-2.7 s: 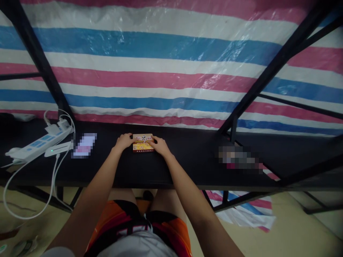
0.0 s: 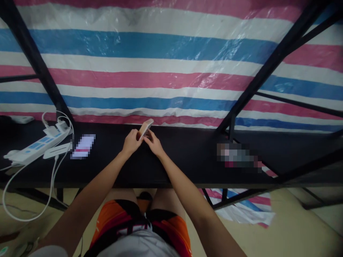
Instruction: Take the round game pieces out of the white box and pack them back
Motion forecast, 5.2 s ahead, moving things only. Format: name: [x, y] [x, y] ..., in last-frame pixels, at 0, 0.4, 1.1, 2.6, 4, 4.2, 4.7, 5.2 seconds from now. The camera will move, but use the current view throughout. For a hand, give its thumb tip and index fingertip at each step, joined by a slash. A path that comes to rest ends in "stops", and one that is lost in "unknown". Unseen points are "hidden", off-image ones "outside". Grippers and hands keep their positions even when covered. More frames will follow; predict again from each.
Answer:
yellow printed box lid: [145, 129] [149, 137] [146, 134] [147, 135] [149, 129] [148, 126] [149, 132] [145, 131]
white box of round game pieces: [146, 131] [149, 139] [146, 136] [147, 138] [145, 145] stops
left hand: [143, 138]/[140, 136] [146, 138]/[146, 135] [141, 138]/[137, 135] [141, 140]/[139, 136] [135, 132]/[137, 127] [137, 133]/[134, 122] [140, 131]/[141, 128] [138, 134]/[137, 126]
right hand: [146, 139]/[147, 131] [152, 135]/[152, 134] [152, 138]/[153, 136] [154, 140]/[154, 133] [159, 133]/[160, 127] [157, 134]/[160, 125] [159, 131]/[159, 129] [157, 134]/[157, 131]

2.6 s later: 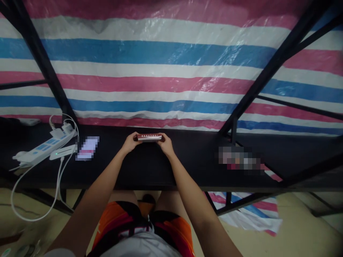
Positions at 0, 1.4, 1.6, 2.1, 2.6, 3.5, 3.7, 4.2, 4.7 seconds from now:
yellow printed box lid: [149, 136] [151, 131] [150, 128] [152, 134] [147, 133] stops
white box of round game pieces: [149, 140] [147, 147] stops
left hand: [143, 142]/[141, 138] [138, 134]/[140, 129] [140, 135]/[137, 124] [142, 133]/[143, 130] [141, 136]/[140, 128] [143, 144]/[143, 137] [143, 144]/[144, 138] [130, 132]/[130, 130] [137, 137]/[138, 136]
right hand: [157, 141]/[156, 135] [162, 135]/[162, 129] [159, 135]/[162, 127] [161, 133]/[161, 130] [159, 136]/[159, 133] [156, 144]/[155, 139] [156, 144]/[155, 140] [166, 137]/[164, 135] [158, 141]/[156, 142]

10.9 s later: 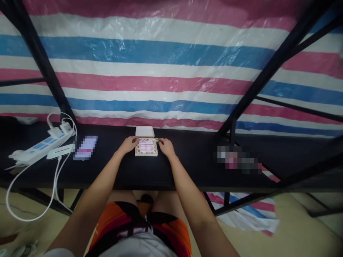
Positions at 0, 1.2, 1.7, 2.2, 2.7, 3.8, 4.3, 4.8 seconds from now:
right hand: [160, 142]/[158, 140] [160, 143]/[158, 141] [160, 143]/[158, 141] [160, 143]/[158, 141] [160, 143]/[158, 141] [239, 162]/[253, 159] [242, 160]/[255, 156] [166, 141]/[163, 137]

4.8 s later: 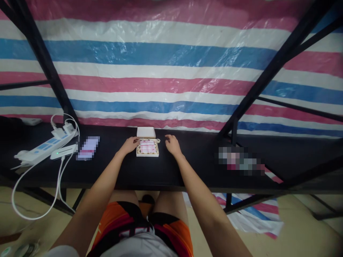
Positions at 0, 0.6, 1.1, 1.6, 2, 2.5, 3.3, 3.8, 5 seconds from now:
folded pink and white sheet: [147, 146] [147, 146] [148, 147] [150, 145] [156, 142] [151, 138] [144, 133] stops
left hand: [140, 142]/[140, 140] [140, 142]/[140, 140] [140, 142]/[141, 140] [141, 142]/[141, 140] [140, 139]/[140, 136] [145, 138]/[144, 141] [138, 136]/[138, 135] [139, 138]/[141, 139] [140, 139]/[140, 139]
right hand: [167, 142]/[164, 137] [155, 146]/[155, 143] [152, 146]/[153, 143] [157, 143]/[156, 143] [162, 140]/[163, 140] [160, 140]/[159, 140] [155, 145]/[154, 143] [156, 145]/[156, 144] [164, 145]/[161, 144]

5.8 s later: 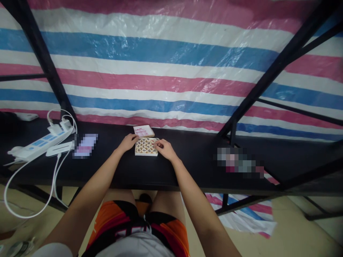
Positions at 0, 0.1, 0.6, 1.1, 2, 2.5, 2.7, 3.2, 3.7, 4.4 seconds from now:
round cream game piece: hidden hidden hidden hidden [155, 144] [165, 144] [162, 145] [159, 146] stops
right hand: [155, 145]/[154, 145] [153, 147]/[153, 146] [153, 148]/[154, 145] [154, 146]/[153, 145] [156, 144]/[155, 143] [166, 143]/[166, 144] [165, 144]/[165, 145] [162, 145]/[160, 146] [161, 146]/[159, 146] [161, 144]/[160, 143]

